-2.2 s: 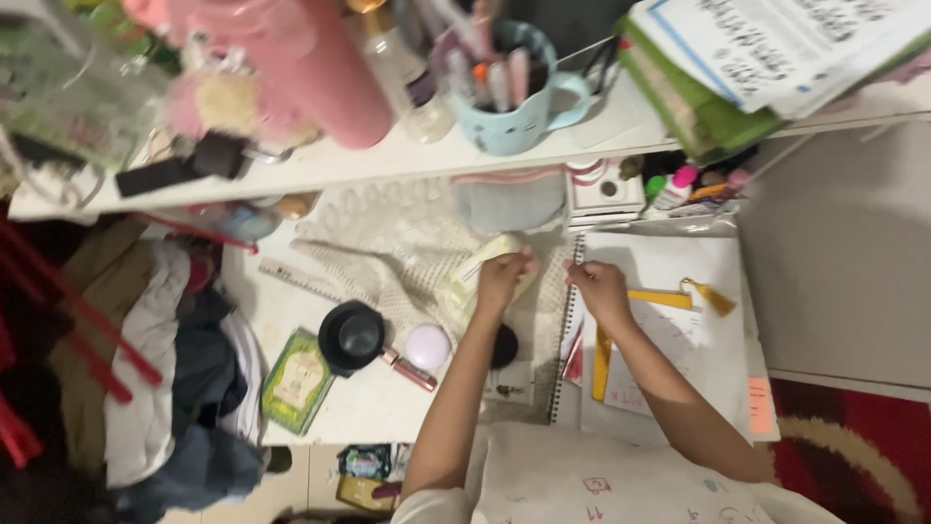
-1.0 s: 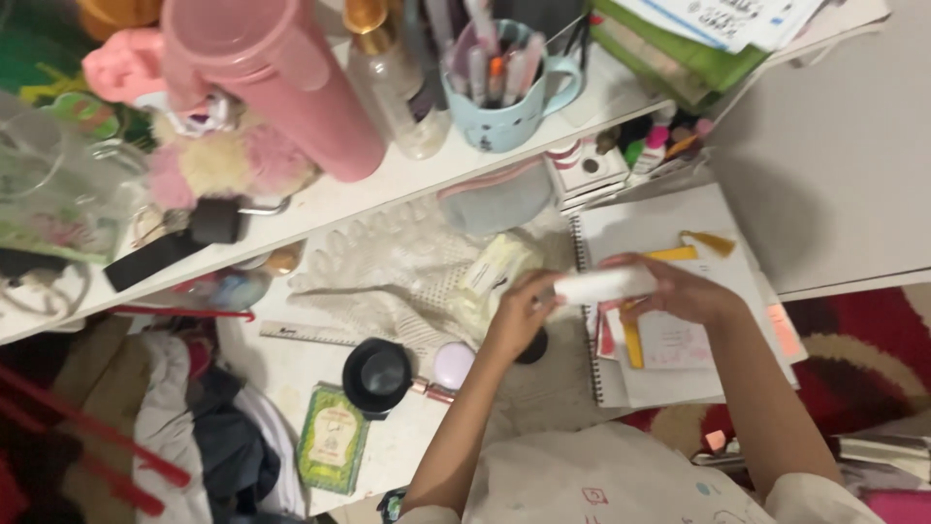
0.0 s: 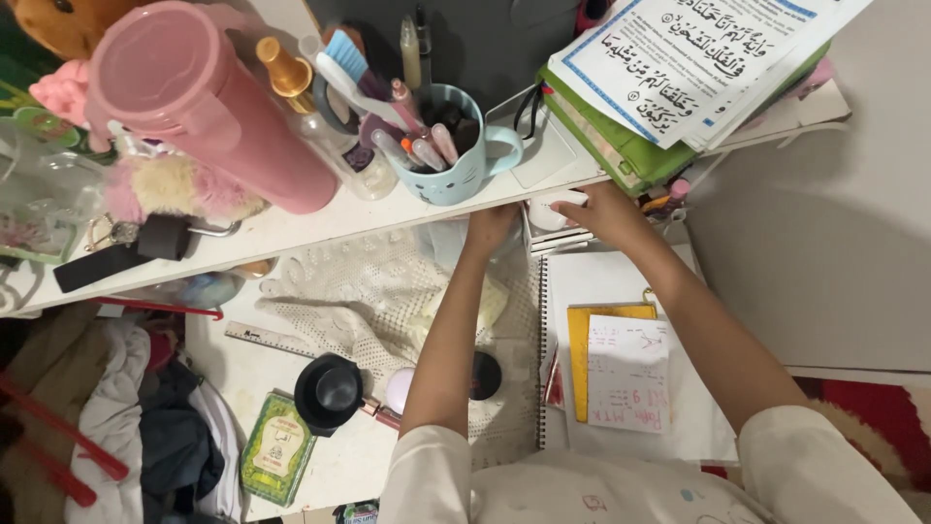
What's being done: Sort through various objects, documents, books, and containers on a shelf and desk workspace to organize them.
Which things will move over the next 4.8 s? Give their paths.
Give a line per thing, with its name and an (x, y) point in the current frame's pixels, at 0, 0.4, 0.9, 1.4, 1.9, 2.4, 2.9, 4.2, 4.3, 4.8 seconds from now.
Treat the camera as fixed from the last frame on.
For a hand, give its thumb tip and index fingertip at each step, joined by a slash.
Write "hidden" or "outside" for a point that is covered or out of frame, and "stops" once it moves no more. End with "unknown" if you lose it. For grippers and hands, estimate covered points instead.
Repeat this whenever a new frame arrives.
white cosmetic tube: (556, 210) (558, 202) (529, 208) stops
lilac round compact: (400, 389) (400, 389) (400, 389) (394, 389) (385, 386) (425, 402) (433, 406) stops
black round compact: (484, 376) (484, 376) (484, 376) (465, 365) (442, 389) (435, 401) hidden (437, 404) stops
grey pouch with pink zipper: (448, 239) (448, 239) (448, 239) (448, 239) (448, 239) (448, 239) (448, 239) (431, 287) (442, 283) (429, 282)
pale yellow wipes pack: (463, 309) (463, 309) (463, 309) (463, 309) (463, 309) (463, 309) (432, 328) (430, 350) stops
left hand: (518, 196)/(518, 191) (468, 233)/(469, 212) (386, 320)/(383, 303) (398, 428)/(385, 376) (389, 410)/(368, 363) (429, 431)/(422, 378) (391, 390)/(375, 357) (381, 319)/(368, 301) (370, 310)/(344, 285) (452, 273)/(455, 256)
right hand: (554, 207)/(558, 189) (562, 210)/(577, 174) (549, 276)/(557, 266) (458, 407)/(432, 359) (424, 423)/(425, 366) (432, 443)/(441, 373) (408, 301)/(404, 277) (475, 263)/(472, 244) (488, 254)/(483, 232) (485, 259)/(486, 258)

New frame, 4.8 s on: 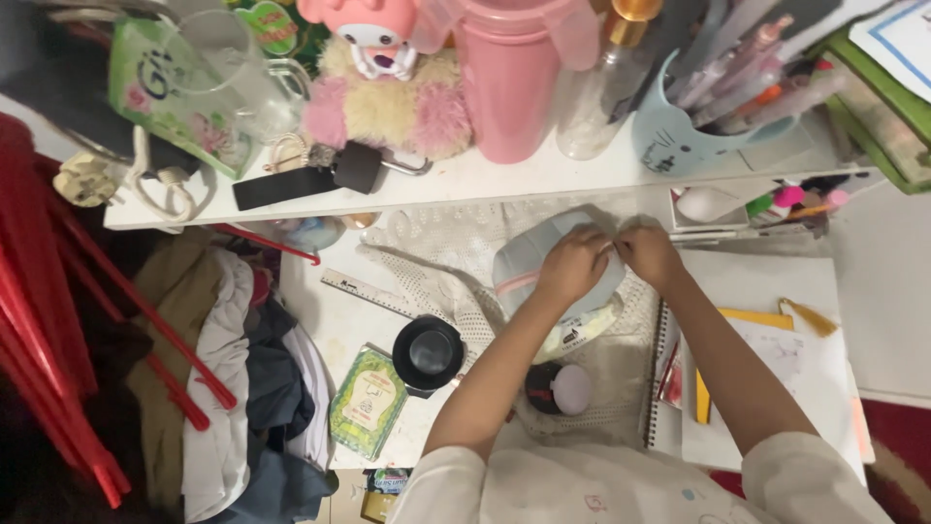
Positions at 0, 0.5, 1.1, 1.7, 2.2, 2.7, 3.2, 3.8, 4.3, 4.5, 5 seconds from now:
lilac round compact: (572, 389) (572, 389) (572, 389) (558, 397) (547, 399) (577, 271) (571, 243) (571, 243) (571, 243) (571, 243) hidden
black round compact: (544, 387) (544, 387) (544, 387) (539, 384) (547, 378) (563, 322) (583, 252) (583, 252) (583, 252) (583, 252) hidden
grey pouch with pink zipper: (545, 262) (552, 269) (561, 268) (566, 266) (561, 263) (561, 259) (563, 261) (564, 262) (571, 257) (572, 254) (554, 259)
left hand: (609, 255)/(614, 238) (620, 246)/(614, 245) (505, 262)/(511, 253) (547, 302)/(539, 277) (541, 316)/(549, 303) (553, 316)/(557, 298) (510, 270)/(502, 242) (493, 268)/(489, 271) (494, 273)/(495, 264) (503, 274)/(502, 253) (487, 276)/(488, 269)
right hand: (616, 246)/(616, 245) (626, 256)/(622, 239) (617, 258)/(619, 251) (558, 405)/(552, 361) (549, 407)/(555, 367) (576, 263)/(583, 255) (603, 229)/(611, 237) (613, 240)/(621, 213) (504, 270)/(506, 269) (503, 269)/(508, 267) (618, 244)/(618, 249)

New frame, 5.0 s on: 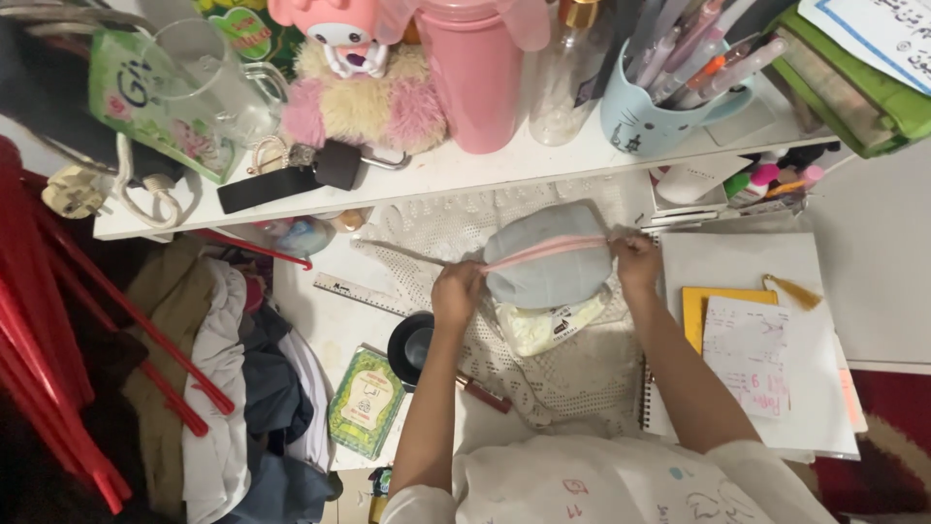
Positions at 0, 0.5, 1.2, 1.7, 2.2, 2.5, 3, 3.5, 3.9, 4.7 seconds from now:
grey pouch with pink zipper: (548, 255) (547, 252) (583, 222) (583, 207) (576, 198) stops
pale yellow wipes pack: (553, 322) (553, 322) (553, 322) (553, 322) (553, 322) (554, 297) (561, 324) (548, 323) (510, 343) (523, 342)
small black bowl: (412, 348) (412, 348) (412, 348) (412, 348) (412, 348) (412, 348) (412, 348) (408, 351) (348, 371) (309, 398)
white lace cloth: (439, 247) (439, 247) (480, 269) (494, 268) (487, 280) stops
left hand: (482, 274)/(483, 267) (487, 263)/(484, 259) (467, 282)/(452, 249) (488, 265)/(475, 231) (554, 261)/(553, 232) (513, 289)/(501, 268) (445, 305)/(435, 288) (385, 353)/(378, 351) (322, 385)/(317, 383) (275, 423)/(275, 425)
right hand: (611, 236)/(611, 242) (614, 246)/(616, 251) (636, 192)/(635, 185) (637, 178)/(640, 163) (586, 234)/(574, 208) (582, 279)/(572, 260) (602, 315)/(610, 287) (605, 334)/(612, 318) (564, 362)/(589, 344) (378, 413)/(401, 381)

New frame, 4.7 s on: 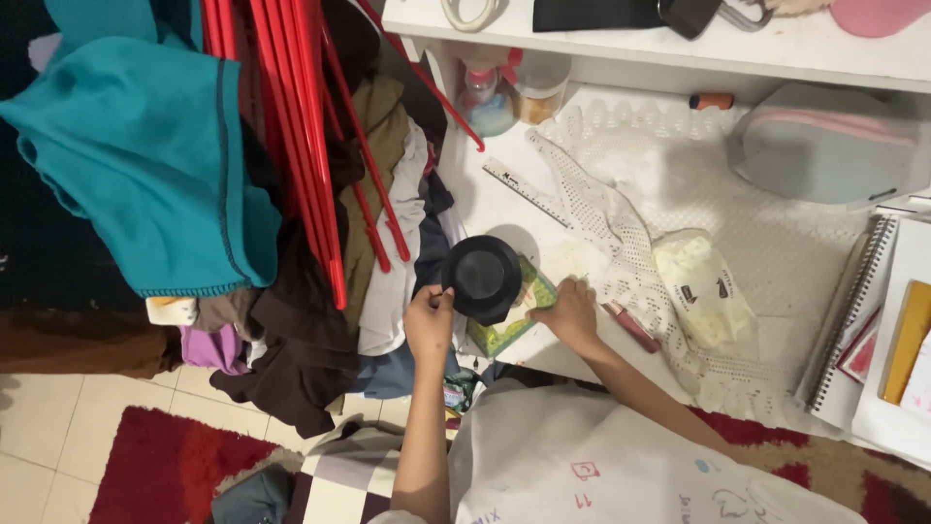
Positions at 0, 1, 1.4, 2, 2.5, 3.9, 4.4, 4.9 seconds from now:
small black bowl: (482, 278) (515, 265) (514, 274) stops
small green book: (515, 311) outside outside outside outside outside outside outside
yellow book with tassel: (908, 342) (908, 342) (908, 342) (908, 342) (883, 346) outside stops
white note with pink writing: (921, 381) (921, 381) (921, 381) outside (926, 376) outside stops
left hand: (450, 291)/(445, 293) (562, 275)/(541, 245) (644, 287)/(608, 276) (631, 289)/(609, 261) outside outside (905, 321)/(921, 301) (676, 306)/(653, 299)
right hand: (530, 316)/(559, 293) outside outside outside outside outside outside (741, 316)/(761, 300)

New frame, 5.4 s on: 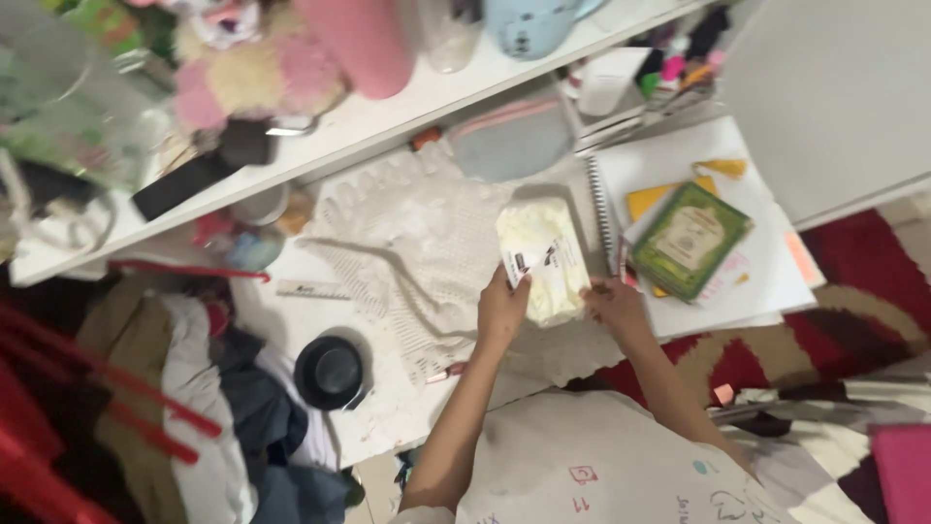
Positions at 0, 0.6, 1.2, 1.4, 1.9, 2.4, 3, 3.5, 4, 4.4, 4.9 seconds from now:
pale yellow wipes pack: (543, 261) (733, 227) (716, 240) stops
clear plastic ruler: (311, 290) (311, 290) (311, 290) (311, 290) (311, 290) (311, 290) (311, 290) (306, 294) (340, 267) (468, 314) (522, 313)
pink lip gloss tube: (447, 373) (447, 373) (447, 373) (447, 373) (452, 377) (411, 404) (380, 406) stops
white lace cloth: (436, 255) (436, 255) (436, 255) (436, 255) (436, 255) (436, 255) (436, 255) (436, 255) (436, 255) (458, 263) (462, 281)
left hand: (526, 278)/(516, 268) (697, 234)/(695, 197) (483, 298)/(470, 281) (431, 356)/(426, 344) (435, 394)/(430, 382) (403, 402)/(402, 396) (306, 379)/(305, 369) (272, 347)/(268, 336) (325, 340)/(326, 329) (452, 345)/(437, 309) (439, 365)/(406, 358)
right hand: (581, 292)/(583, 284) (741, 278)/(738, 274) (726, 251)/(752, 224) (606, 283)/(613, 258) (476, 372)/(467, 365) (426, 412)/(426, 400) (356, 332)/(354, 320) (331, 304)/(322, 290) (346, 260)/(340, 246) (481, 306)/(473, 297) (524, 309)/(528, 300)

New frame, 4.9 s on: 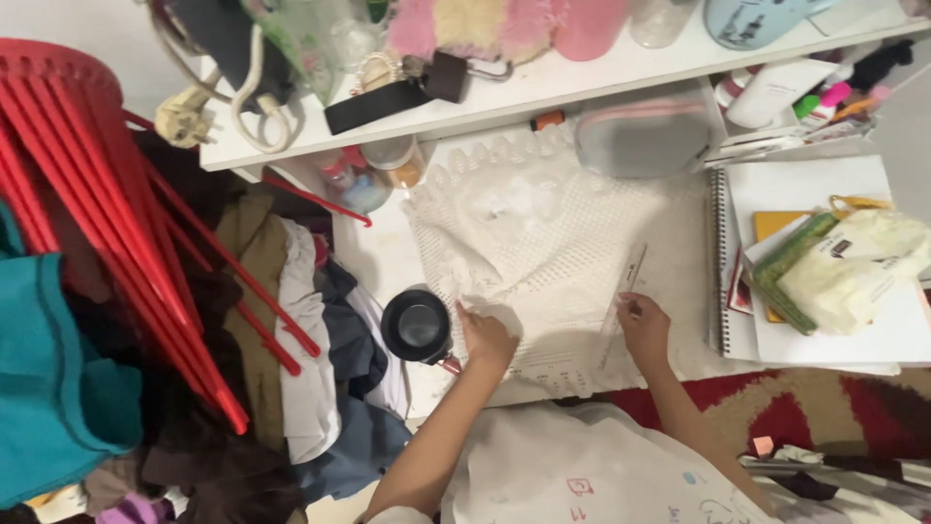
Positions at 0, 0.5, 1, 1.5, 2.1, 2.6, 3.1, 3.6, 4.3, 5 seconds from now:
pale yellow wipes pack: (855, 269) (855, 269) (855, 269) (855, 269) (819, 310) (743, 340) (722, 340) (717, 336) (826, 307) (819, 284)
small green book: (786, 269) (786, 269) (786, 269) (786, 269) (775, 277) hidden hidden hidden (772, 304) hidden
clear plastic ruler: (624, 304) (711, 309) stops
white spiral notebook: (822, 262) (822, 262) (822, 262) (791, 272) (803, 280) (725, 301) (714, 309) (709, 305) (825, 279) (812, 279)
yellow book with tassel: (775, 230) (775, 230) (775, 230) (774, 239) (783, 250) (692, 289) (666, 296) (661, 292) (768, 258) (768, 244)
white note with pink writing: hidden hidden hidden (855, 319) (869, 326) (789, 342) (767, 344) (765, 339) (879, 320) hidden
small white pad: hidden hidden hidden hidden hidden (844, 255) (805, 266) (766, 274) (894, 259) (694, 248)
left hand: (517, 338)/(483, 324) (668, 302)/(648, 280) (720, 254)/(690, 253) (745, 249)/(722, 268) (768, 270)/(725, 272) (690, 315)/(663, 308) (666, 319)/(640, 317) (663, 316)/(631, 315) (776, 276)/(725, 276) (503, 260)/(483, 247)
right hand: (618, 302)/(622, 294) (833, 315)/(834, 299) (912, 284)/(890, 278) (907, 272)/(868, 271) (870, 289)/(891, 281) (777, 307)/(791, 282) (816, 272)/(833, 259) (780, 283)/(754, 281) (890, 278)/(870, 268) (717, 249)/(716, 234)

